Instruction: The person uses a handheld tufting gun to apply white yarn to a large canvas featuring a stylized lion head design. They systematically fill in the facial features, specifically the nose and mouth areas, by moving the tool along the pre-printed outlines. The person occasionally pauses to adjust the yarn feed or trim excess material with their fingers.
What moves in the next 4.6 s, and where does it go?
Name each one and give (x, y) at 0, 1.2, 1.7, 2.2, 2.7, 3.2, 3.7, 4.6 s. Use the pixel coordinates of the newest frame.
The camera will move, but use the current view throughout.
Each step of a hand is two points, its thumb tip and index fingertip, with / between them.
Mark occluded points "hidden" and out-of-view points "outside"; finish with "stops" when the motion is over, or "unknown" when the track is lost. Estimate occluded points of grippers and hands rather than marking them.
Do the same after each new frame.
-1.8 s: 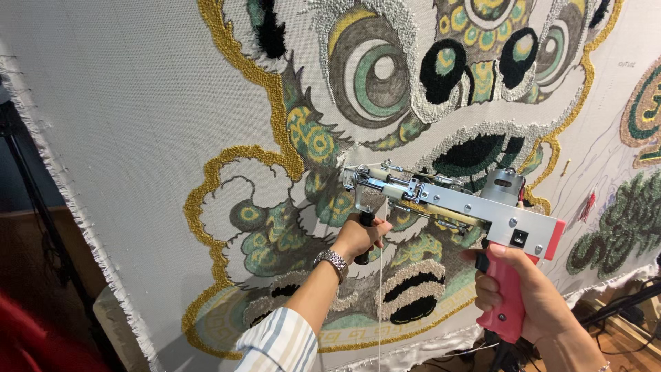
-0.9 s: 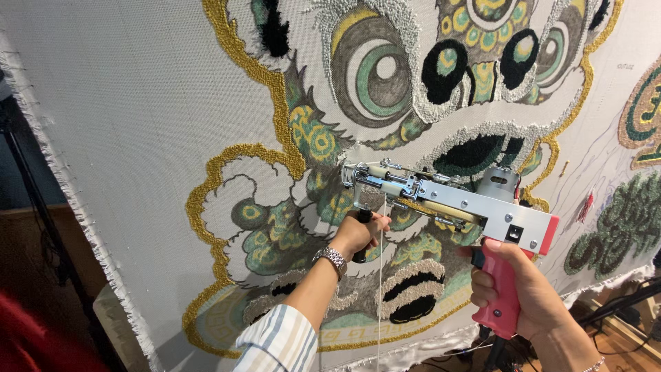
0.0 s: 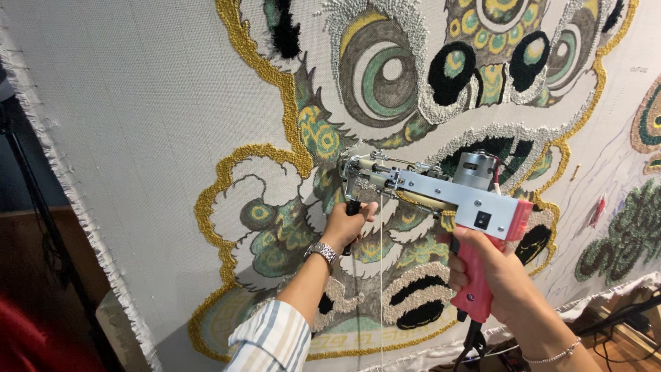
pink and silver tufting gun: (454, 200) (453, 199) (453, 197) (449, 196) (479, 203) (509, 214) (523, 220) (505, 229)
white yarn strand: (381, 263) (395, 272) (396, 264) (394, 266) (412, 277) (403, 276) (437, 277) (421, 281)
left hand: (375, 205)/(372, 215) (352, 201)/(342, 202) (358, 200)/(349, 204) (359, 193)/(352, 203) (401, 202)/(396, 195) (420, 210)/(422, 207) (419, 205)/(404, 221) (346, 174)/(339, 166)
right hand: (457, 233)/(443, 241) (453, 222)/(435, 238) (452, 226)/(436, 242) (443, 228)/(438, 241) (495, 240)/(469, 246) (532, 260)/(496, 259) (549, 267)/(505, 262) (533, 273)/(494, 269)

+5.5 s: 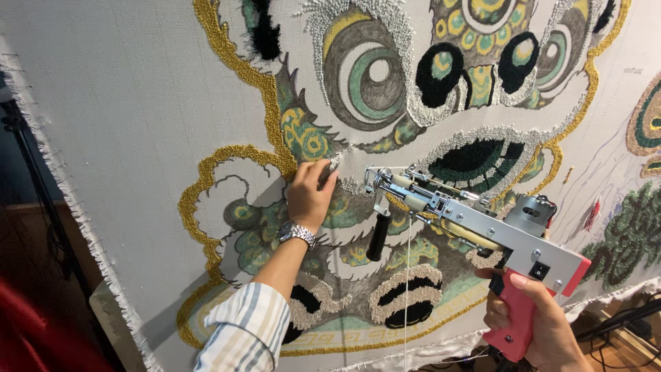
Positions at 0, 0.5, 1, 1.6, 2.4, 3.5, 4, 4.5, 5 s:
pink and silver tufting gun: (494, 234) (492, 237) (486, 233) (474, 231) (473, 226) (450, 215) (426, 211) (431, 210) (430, 207)
white yarn strand: (407, 281) (400, 283) (398, 285) (384, 285) (377, 284) (373, 278) (372, 271) stops
left hand: (336, 173)/(328, 161) (326, 159)/(325, 151) (390, 229)/(378, 215) (392, 240)/(391, 244) (388, 244)/(385, 248) (380, 224)/(378, 228) (369, 218)/(361, 223) (368, 211)/(360, 216) (367, 208)/(360, 214)
right hand: (516, 278)/(480, 274) (514, 284)/(478, 279) (507, 280)/(471, 275) (498, 272)/(465, 271) (497, 268)/(463, 266) (461, 254)/(442, 258) (430, 248)/(426, 252) (426, 250)/(422, 257) (424, 243)/(422, 256)

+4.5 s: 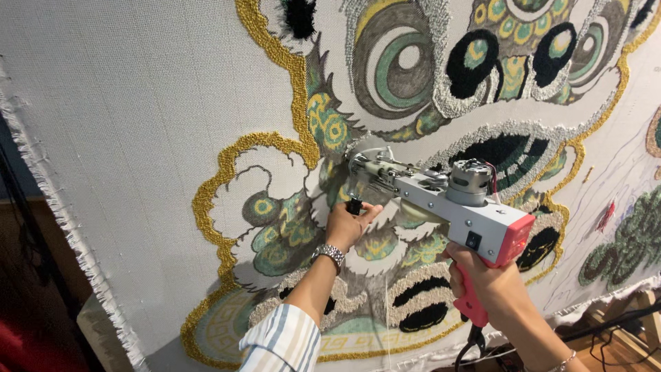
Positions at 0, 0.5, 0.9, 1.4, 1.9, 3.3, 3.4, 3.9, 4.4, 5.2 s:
pink and silver tufting gun: (449, 209) (449, 206) (451, 204) (457, 199) (495, 205) (541, 229) (533, 225) (498, 220) (490, 217) (477, 208)
white yarn strand: (385, 271) (382, 272) (414, 268) (410, 270) (419, 276) (427, 289) (424, 286) (408, 289) (402, 287) (400, 281)
left hand: (380, 210)/(371, 216) (380, 208)/(371, 214) (379, 209)/(369, 213) (380, 207)/(370, 213) (408, 212)/(405, 205) (433, 241)/(427, 243) (424, 238)/(430, 237) (406, 234)/(410, 238) (399, 242)/(402, 246) (399, 223)/(396, 228)
right hand: (451, 250)/(445, 257) (450, 243)/(446, 256) (454, 242)/(439, 251) (462, 237)/(446, 253) (520, 247)/(487, 256) (580, 277)/(525, 273) (569, 273)/(519, 270) (531, 262)/(492, 266) (524, 259)/(488, 264) (503, 246)/(473, 254)

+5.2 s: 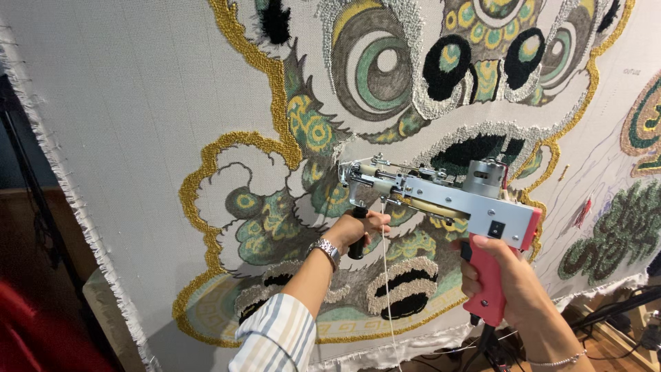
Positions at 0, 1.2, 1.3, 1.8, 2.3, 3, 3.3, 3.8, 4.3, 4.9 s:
pink and silver tufting gun: (460, 204) (435, 192) (434, 191) (452, 197) (490, 208) (473, 209) (468, 203) (438, 194) (434, 188) (434, 179)
white yarn strand: (386, 274) (407, 232) (415, 242) (399, 262) (395, 271) (384, 272) (382, 269) (378, 263) (392, 254) (414, 244)
left hand: (387, 218)/(385, 223) (366, 194)/(366, 196) (366, 193)/(366, 194) (382, 201)/(381, 195) (408, 212)/(407, 211) (396, 222)/(396, 228) (392, 221)/(392, 225) (374, 205)/(362, 210) (358, 198)/(342, 204) (358, 191)/(344, 199)
right hand: (479, 239)/(453, 247) (438, 227)/(425, 235) (437, 224)/(425, 234) (463, 232)/(440, 236) (518, 252)/(478, 251) (496, 249)/(465, 254) (490, 241)/(460, 247) (440, 229)/(429, 233) (437, 221)/(433, 234) (437, 214)/(430, 225)

